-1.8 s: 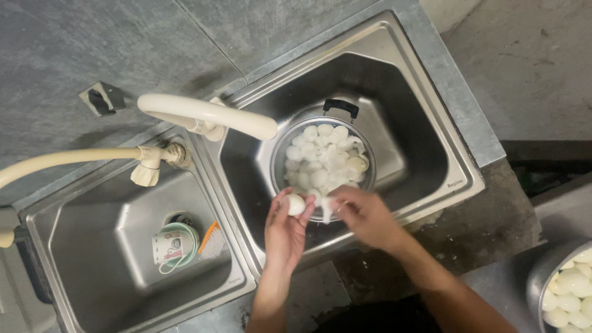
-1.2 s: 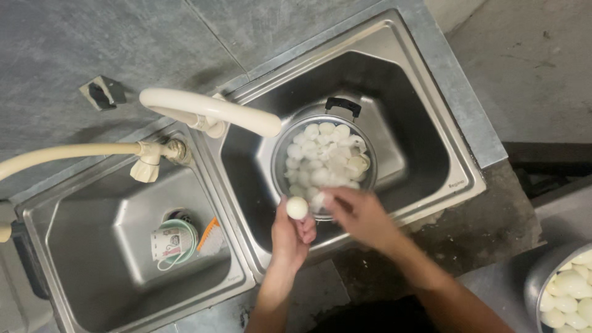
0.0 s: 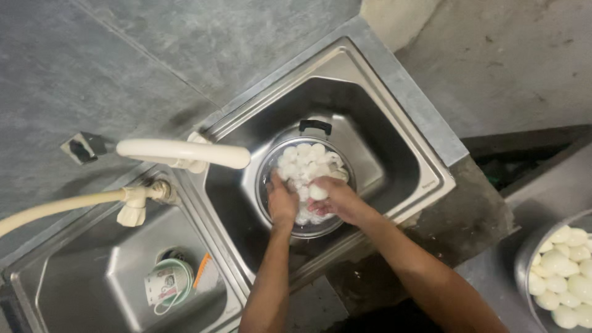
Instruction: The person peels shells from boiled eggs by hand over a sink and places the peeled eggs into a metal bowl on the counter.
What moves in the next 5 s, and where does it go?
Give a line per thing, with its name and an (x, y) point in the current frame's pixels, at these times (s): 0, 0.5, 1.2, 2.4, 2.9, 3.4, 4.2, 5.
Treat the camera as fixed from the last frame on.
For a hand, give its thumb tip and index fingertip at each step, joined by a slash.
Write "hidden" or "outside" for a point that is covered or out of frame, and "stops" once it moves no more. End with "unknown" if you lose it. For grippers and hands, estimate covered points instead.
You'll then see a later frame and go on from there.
white boiled egg: (318, 191) (333, 212) hidden hidden hidden hidden hidden hidden
white boiled egg: hidden hidden (332, 224) (299, 227) (299, 228) (273, 228) (281, 247) (279, 227)
left hand: (291, 187)/(273, 171) (274, 200)/(276, 206) (314, 215)/(330, 221) (312, 238)/(287, 211) (313, 239)/(289, 211) (261, 226)/(268, 207) (249, 220)/(283, 227) (263, 223)/(275, 210)
right hand: (313, 192)/(309, 191) (324, 216)/(325, 207) (338, 246)/(334, 213) (303, 234)/(300, 209) (304, 227)/(302, 214) (311, 211)/(312, 208) (310, 219)/(300, 219) (297, 245)/(288, 219)

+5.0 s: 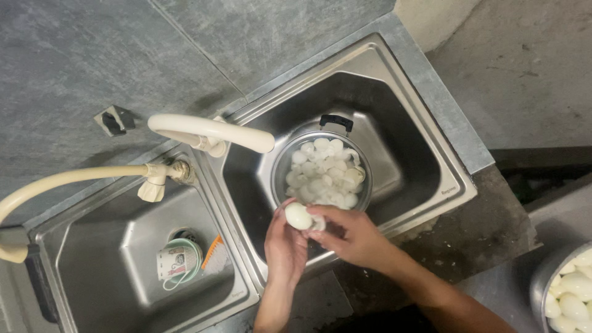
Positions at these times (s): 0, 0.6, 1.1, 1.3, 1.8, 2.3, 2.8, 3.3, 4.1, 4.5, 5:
white boiled egg: (298, 216) (322, 208) (303, 198) (308, 199) (310, 196) (430, 209) hidden hidden hidden hidden hidden
white boiled egg: hidden hidden hidden hidden hidden hidden (296, 188) (313, 213) (316, 216) (311, 215) (309, 218)
left hand: (282, 211)/(295, 200) (316, 201)/(319, 197) (293, 195)/(299, 191) (296, 195)/(302, 192) (302, 192)/(308, 193) (310, 190)/(302, 175) (294, 195)/(297, 191) (311, 228)/(296, 200) (329, 225)/(307, 198) (324, 224)/(303, 199) (320, 226)/(306, 202)
right hand: (315, 236)/(308, 209) (318, 215)/(319, 194) (335, 212)/(335, 207) (320, 207)/(317, 196) (329, 204)/(328, 191) (417, 219)/(429, 205) (449, 215)/(454, 200) (315, 218)/(309, 203) (327, 210)/(323, 211) (321, 211)/(318, 211) (322, 210)/(322, 209)

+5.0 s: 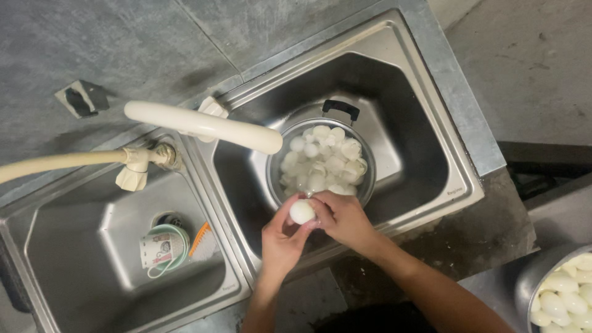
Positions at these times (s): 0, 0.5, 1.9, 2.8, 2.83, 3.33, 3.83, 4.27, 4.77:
white boiled egg: (302, 212) (294, 214) (302, 214) (288, 205) (283, 201) (286, 199) (284, 161) (371, 199) (504, 257)
left hand: (314, 222)/(300, 196) (265, 198)/(293, 193) (274, 205)/(304, 199) (272, 199)/(287, 189) (271, 200)/(285, 189) (278, 193)/(285, 190) (298, 160)/(294, 161) (287, 151)/(282, 149) (285, 158)/(274, 147)
right hand: (316, 204)/(316, 202) (314, 212)/(309, 191) (313, 227)/(302, 195) (321, 200)/(322, 187) (316, 198)/(319, 180) (296, 211)/(296, 197) (310, 191)/(315, 167) (315, 197)/(315, 177) (495, 250)/(488, 240)

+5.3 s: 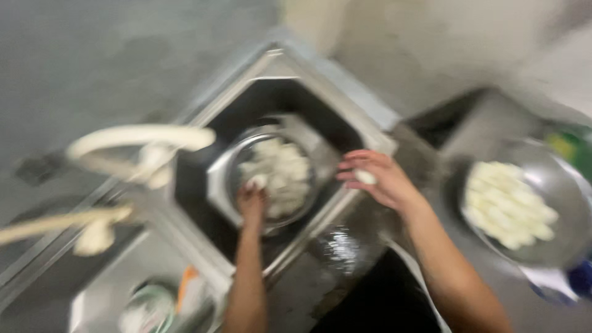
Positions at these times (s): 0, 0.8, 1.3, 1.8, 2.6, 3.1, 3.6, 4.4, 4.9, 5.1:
white boiled egg: (364, 177) hidden hidden hidden (507, 225) (441, 205) (411, 204) hidden hidden hidden
white boiled egg: (257, 182) (250, 184) (261, 184) (259, 192) (252, 190) hidden hidden hidden (259, 217) (266, 214)
left hand: (253, 185)/(251, 182) (243, 186)/(249, 181) (252, 183)/(258, 185) (251, 189)/(258, 193) (246, 189)/(250, 190) (331, 208)/(331, 197) (356, 202)/(354, 201) (272, 193)/(272, 193) (268, 229)/(247, 205) (271, 229)/(250, 203)
right hand: (362, 165)/(352, 162) (278, 202)/(274, 196) (464, 191)/(461, 182) (527, 208)/(525, 204) (525, 222)/(497, 218) (460, 200)/(437, 205) (432, 205)/(416, 203) (277, 211)/(271, 187) (261, 217)/(257, 207) (267, 229)/(260, 204)

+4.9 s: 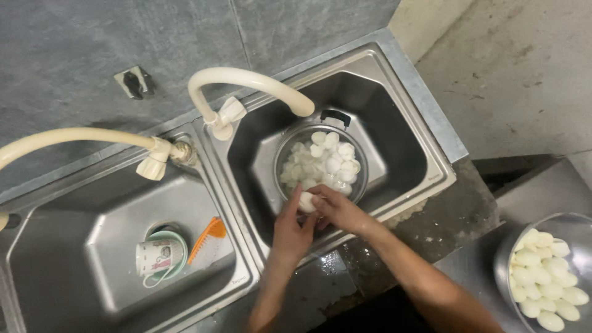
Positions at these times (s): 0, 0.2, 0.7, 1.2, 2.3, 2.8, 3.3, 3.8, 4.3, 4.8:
white boiled egg: (307, 202) (319, 201) (324, 204) (324, 205) (304, 201) (319, 203) (302, 202) (305, 202) (308, 209) (314, 221)
left hand: (312, 216)/(299, 187) (317, 217)/(309, 185) (333, 216)/(320, 187) (331, 217)/(317, 189) (289, 200)/(296, 191) (306, 199)/(316, 189) (286, 203)/(297, 193) (290, 198)/(309, 193) (290, 198)/(310, 196) (291, 193)/(317, 204)
right hand: (311, 202)/(306, 192) (316, 215)/(314, 190) (330, 207)/(328, 195) (333, 201)/(327, 198) (315, 212)/(314, 191) (334, 208)/(331, 202) (317, 208)/(313, 191) (333, 186)/(331, 176) (316, 217)/(309, 190) (318, 223)/(314, 209)

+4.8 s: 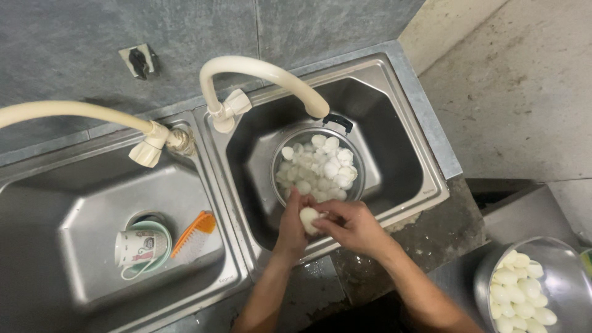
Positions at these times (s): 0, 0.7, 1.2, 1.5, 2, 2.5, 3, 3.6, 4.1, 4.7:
white boiled egg: (311, 220) (300, 211) (303, 208) (305, 197) (302, 206) (306, 206) (311, 204) (296, 195) (299, 190) (318, 183)
left hand: (290, 191)/(314, 204) (285, 189)/(308, 200) (281, 186)/(308, 196) (290, 190)/(304, 187) (277, 187)/(304, 199) (284, 188)/(307, 194) (296, 194)/(308, 186) (284, 186)/(298, 183) (291, 184)/(295, 173) (307, 178)/(301, 162)
right hand: (316, 223)/(312, 208) (318, 202)/(317, 188) (331, 194)/(328, 186) (316, 206)/(316, 182) (313, 211)/(308, 195) (328, 200)/(320, 199) (315, 207)/(310, 191) (353, 183)/(345, 179) (315, 179)/(310, 170) (309, 196)/(311, 180)

